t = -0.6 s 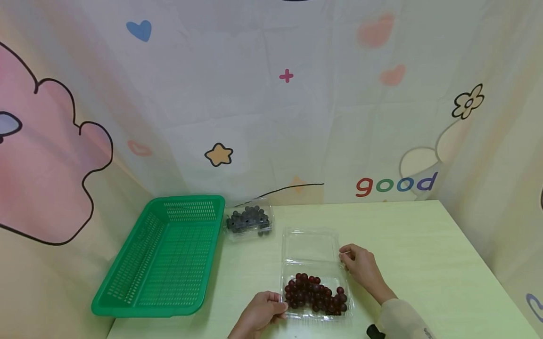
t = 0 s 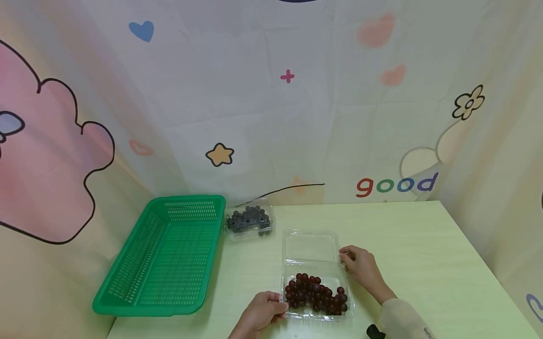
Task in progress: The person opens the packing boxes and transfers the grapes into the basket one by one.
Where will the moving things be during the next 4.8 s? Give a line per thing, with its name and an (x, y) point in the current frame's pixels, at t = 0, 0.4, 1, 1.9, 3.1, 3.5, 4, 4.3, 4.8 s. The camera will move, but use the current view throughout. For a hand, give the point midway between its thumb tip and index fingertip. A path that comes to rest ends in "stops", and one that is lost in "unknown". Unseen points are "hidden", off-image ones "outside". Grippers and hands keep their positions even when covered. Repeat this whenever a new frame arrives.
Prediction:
left hand: (289, 294) (289, 294) (289, 294) (289, 294) (290, 294) (289, 294) (287, 291) (286, 285) (293, 279)
right hand: (338, 249) (339, 248) (340, 249) (345, 262) (346, 280) stops

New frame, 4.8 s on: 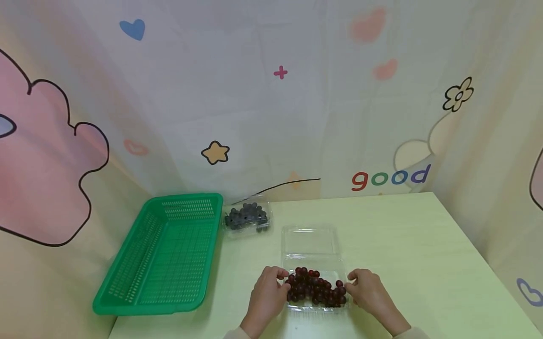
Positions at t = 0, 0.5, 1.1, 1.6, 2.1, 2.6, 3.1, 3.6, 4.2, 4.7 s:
left hand: (291, 273) (296, 280) (298, 287) (300, 285) (299, 279) (303, 279) (303, 276) (307, 268) (305, 260) (307, 262)

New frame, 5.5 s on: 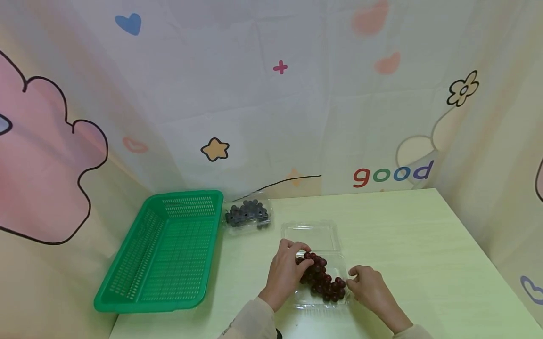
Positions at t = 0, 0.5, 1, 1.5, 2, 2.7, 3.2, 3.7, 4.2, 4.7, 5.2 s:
bunch of red grapes: (319, 278) (319, 280) (319, 278) (317, 276) (313, 270) (308, 264) (308, 259) (299, 253) (284, 248) (257, 243) (232, 241)
left hand: (312, 250) (315, 253) (312, 250) (310, 247) (313, 245) (311, 242) (309, 238) (299, 232) (281, 226) (256, 221) (230, 218)

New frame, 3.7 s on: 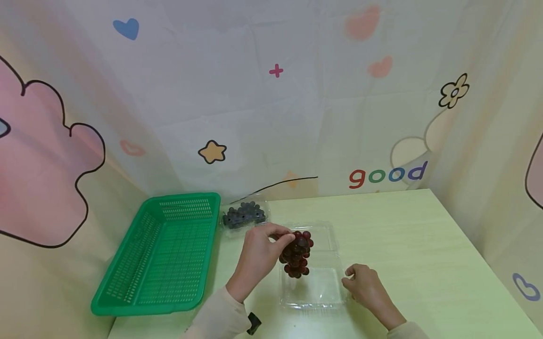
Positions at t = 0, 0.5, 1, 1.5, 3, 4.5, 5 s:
bunch of red grapes: (296, 253) (281, 248) (254, 244) (230, 242) (163, 244) (135, 268) (134, 275)
left hand: (296, 232) (278, 227) (253, 222) (228, 219) (158, 219) (129, 245) (132, 250)

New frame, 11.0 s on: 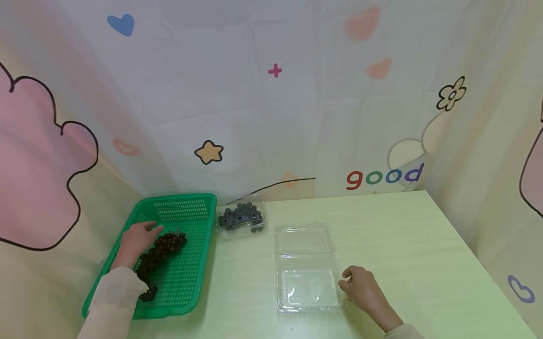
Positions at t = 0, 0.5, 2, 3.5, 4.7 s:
left hand: (170, 221) (176, 219) (202, 241) (212, 275) (209, 283)

